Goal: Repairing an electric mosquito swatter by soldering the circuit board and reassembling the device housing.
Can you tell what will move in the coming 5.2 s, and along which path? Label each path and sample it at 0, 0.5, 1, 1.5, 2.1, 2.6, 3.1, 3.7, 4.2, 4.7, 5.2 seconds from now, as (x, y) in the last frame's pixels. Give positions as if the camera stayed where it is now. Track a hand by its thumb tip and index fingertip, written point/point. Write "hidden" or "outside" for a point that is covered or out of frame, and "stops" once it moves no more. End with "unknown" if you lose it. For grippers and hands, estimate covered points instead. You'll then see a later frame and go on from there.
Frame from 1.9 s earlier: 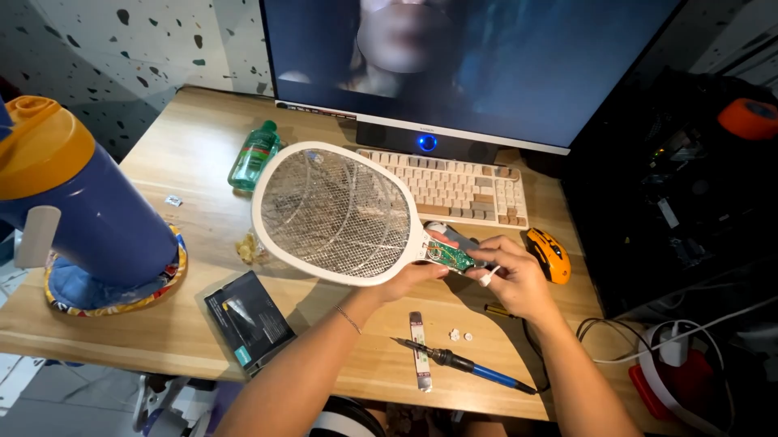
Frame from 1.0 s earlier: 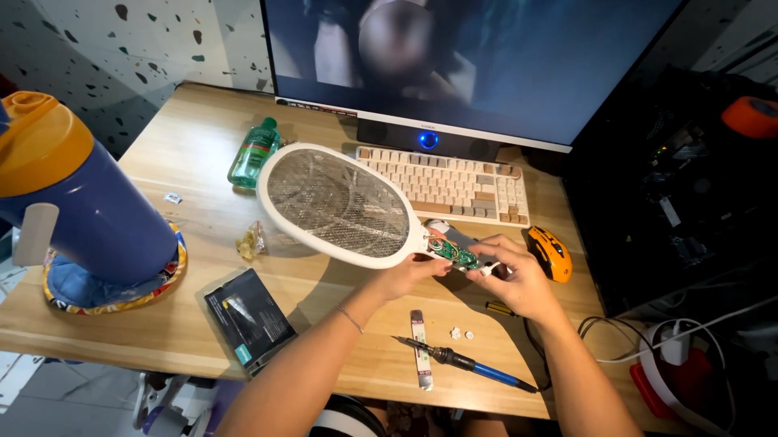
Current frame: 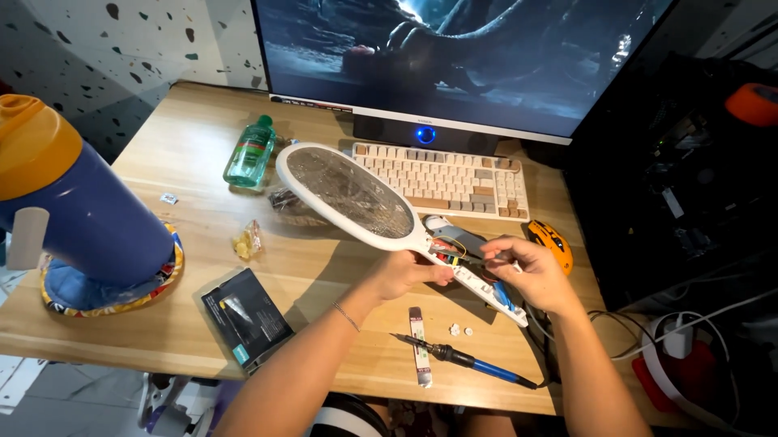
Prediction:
white electric mosquito swatter: (374, 212) (377, 206) (377, 206) (386, 212) (391, 217) (383, 213) stops
white charging cable: (515, 266) (506, 266) (494, 272) (531, 252) (537, 249) (527, 251) (527, 235) (527, 231) (531, 226) stops
left hand: (449, 275)/(451, 262) (440, 267)/(443, 249) (438, 265)/(442, 251) (448, 274)/(457, 265) (452, 287)/(466, 265) (446, 281)/(456, 271) (448, 283)/(456, 271) (441, 275)/(447, 262) (441, 272)/(445, 268) (442, 276)/(450, 271) (443, 279)/(449, 278)
right hand: (494, 272)/(484, 251) (484, 272)/(482, 259) (476, 284)/(472, 266) (498, 256)/(495, 249) (506, 250)/(503, 249) (498, 252)/(493, 257) (497, 243)/(494, 254) (495, 245)/(494, 254) (495, 245)/(492, 249) stops

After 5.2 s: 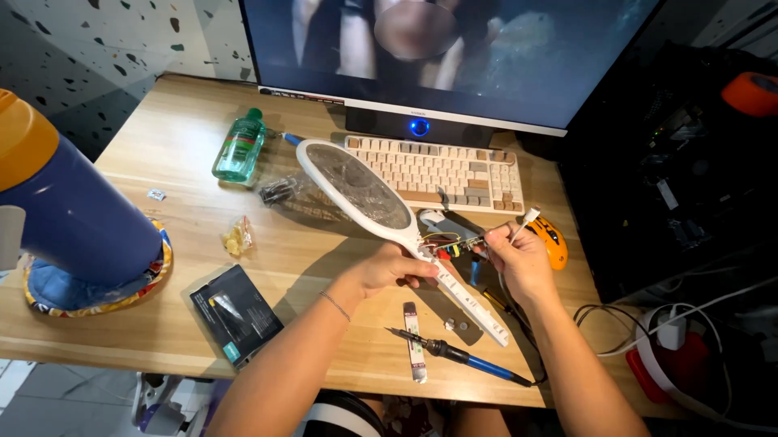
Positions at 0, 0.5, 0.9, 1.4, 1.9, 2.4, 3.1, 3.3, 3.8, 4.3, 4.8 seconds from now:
white electric mosquito swatter: (374, 204) (371, 202) (368, 198) (365, 196) (373, 192) (357, 193) (361, 193) (361, 190) (362, 185) (374, 184) (372, 182)
left hand: (436, 272)/(442, 270) (431, 265)/(436, 264) (431, 255)/(440, 249) (429, 251)/(436, 247) (435, 252)/(440, 254) (436, 254)/(440, 231) (437, 255)/(441, 243) (435, 253)/(437, 243) (430, 248)/(434, 236) (432, 252)/(439, 247) (434, 257)/(441, 251)

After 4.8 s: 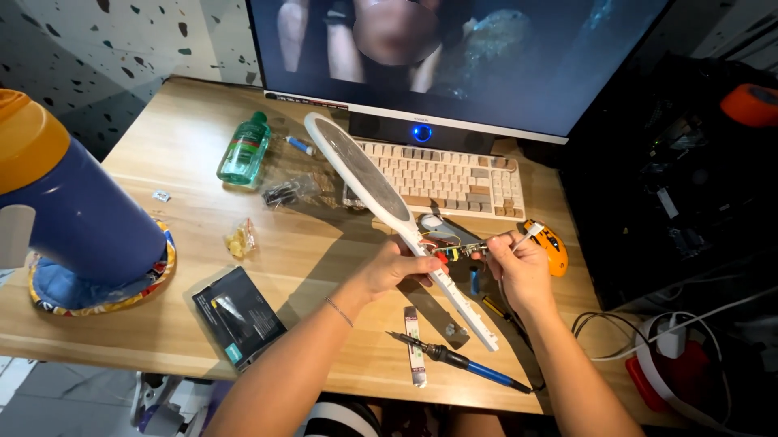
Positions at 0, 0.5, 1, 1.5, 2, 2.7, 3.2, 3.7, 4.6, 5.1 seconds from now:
white electric mosquito swatter: (376, 186) (374, 184) (377, 184) (371, 183) (371, 189) (367, 189) (360, 191) (353, 200) (346, 214) (346, 219)
white charging cable: (534, 231) (533, 233) (534, 236) (531, 231) (513, 242) (510, 240) (530, 223) (524, 214) (502, 253) (495, 259)
green circuit board: (462, 250) (459, 248) (460, 251) (455, 246) (459, 247) (462, 248) (458, 244) (454, 251) (447, 251) (445, 251)
left hand: (436, 261)/(443, 255) (432, 255)/(437, 253) (432, 254)/(436, 253) (430, 250)/(434, 252) (436, 254)/(441, 252) (439, 258)/(441, 251) (434, 255)/(439, 247) (438, 267)/(438, 250) (438, 264)/(440, 239) (438, 265)/(441, 240)
right hand: (494, 241)/(489, 249) (492, 243)/(489, 250) (492, 240)/(488, 250) (491, 241)/(485, 250) (469, 258)/(479, 241) (470, 255)/(477, 240) (495, 238)/(486, 239) (485, 255)/(484, 245) (472, 270)/(473, 261) (469, 271)/(470, 262)

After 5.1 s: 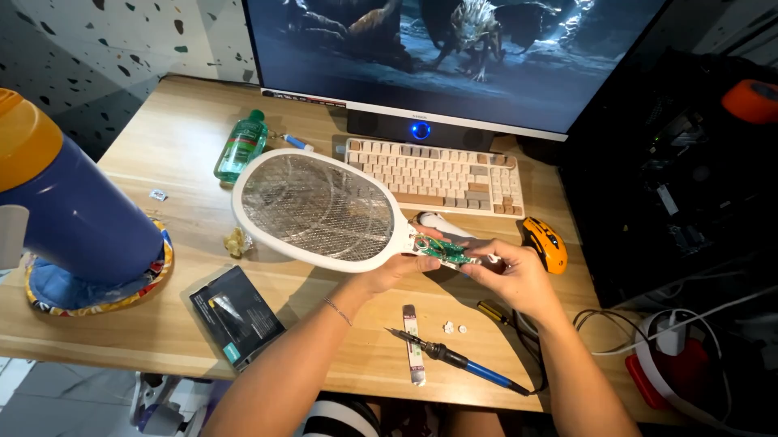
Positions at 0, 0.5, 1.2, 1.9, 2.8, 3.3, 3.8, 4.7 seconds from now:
white charging cable: (494, 259) (527, 235) (521, 328) (538, 244) (532, 261) (537, 231) (522, 240) (508, 261)
left hand: (437, 264)/(440, 239) (432, 259)/(438, 240) (426, 252)/(433, 235) (430, 251)/(433, 233) (431, 252)/(436, 232) (430, 250)/(436, 232) (432, 257)/(437, 237) (443, 269)/(445, 244)
right hand: (468, 270)/(469, 261) (493, 244)/(482, 240) (478, 262)/(464, 255) (494, 259)/(489, 251) (497, 262)/(487, 250) (495, 250)/(486, 240) (485, 252)/(478, 243) (472, 275)/(468, 257)

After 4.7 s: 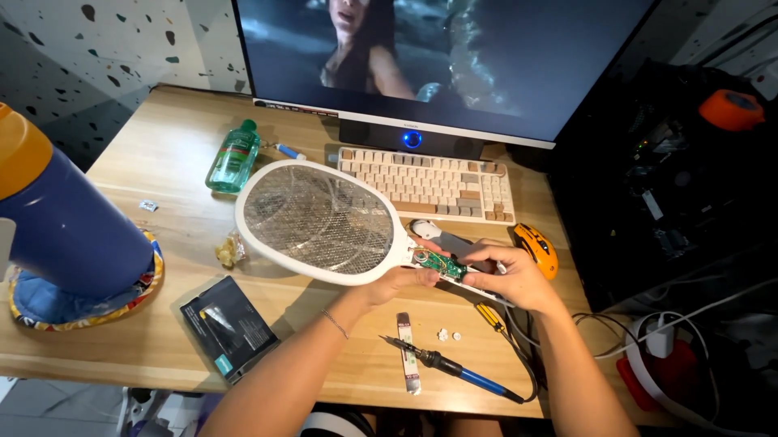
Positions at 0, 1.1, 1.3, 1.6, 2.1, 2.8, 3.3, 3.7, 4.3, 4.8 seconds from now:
white charging cable: (501, 268) (467, 270) (461, 266) (481, 270) (461, 261) (461, 263) (462, 259) (453, 256) stops
green circuit board: (441, 263) (440, 263) (438, 261) (438, 262) (435, 258) (435, 258) (438, 259) (436, 259) (435, 256) (428, 252)
left hand: (437, 279)/(438, 253) (436, 271)/(442, 258) (437, 268)/(437, 254) (430, 262)/(436, 253) (430, 259)/(433, 251) (434, 261)/(439, 255) (433, 263)/(436, 251) (434, 262)/(435, 249) (430, 258)/(432, 247) (429, 254)/(432, 250)
right hand: (466, 283)/(461, 265) (450, 280)/(453, 263) (449, 277)/(452, 257) (461, 279)/(453, 262) (456, 274)/(450, 259) (459, 271)/(454, 258) (462, 275)/(453, 260) (460, 275)/(452, 253) stops

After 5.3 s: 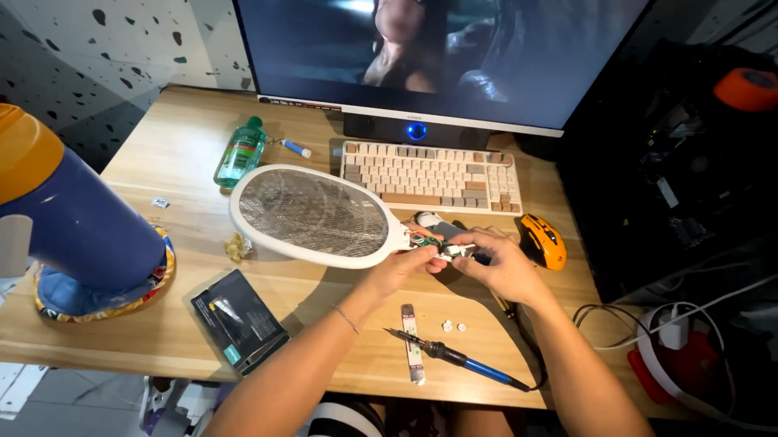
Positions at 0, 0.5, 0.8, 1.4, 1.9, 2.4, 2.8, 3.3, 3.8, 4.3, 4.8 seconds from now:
white electric mosquito swatter: (338, 223) (333, 214) (341, 191) (375, 168) (378, 169) (379, 170) (383, 172) (382, 173) (382, 174) (386, 176) (373, 194)
green circuit board: (430, 244) (435, 240) (426, 232) (422, 250) (424, 253) (424, 253) (425, 254) (426, 255) (426, 256) (433, 250) (444, 253)
left hand: (432, 249)/(436, 239) (426, 246)/(431, 232) (429, 244)/(426, 218) (425, 260)/(432, 239) (426, 264)/(430, 243) (425, 262)/(428, 234) (427, 264)/(429, 240) (426, 263)/(428, 239) (426, 264)/(427, 238) (424, 258)/(432, 232) (437, 267)/(447, 256)
right hand: (457, 264)/(454, 243) (457, 273)/(451, 243) (445, 266)/(450, 233) (461, 244)/(457, 237) (456, 254)/(452, 247) (455, 254)/(450, 246) (456, 257)/(448, 248) (454, 256)/(448, 249) (452, 257)/(448, 251) (458, 255)/(451, 249) (470, 251)/(459, 240)

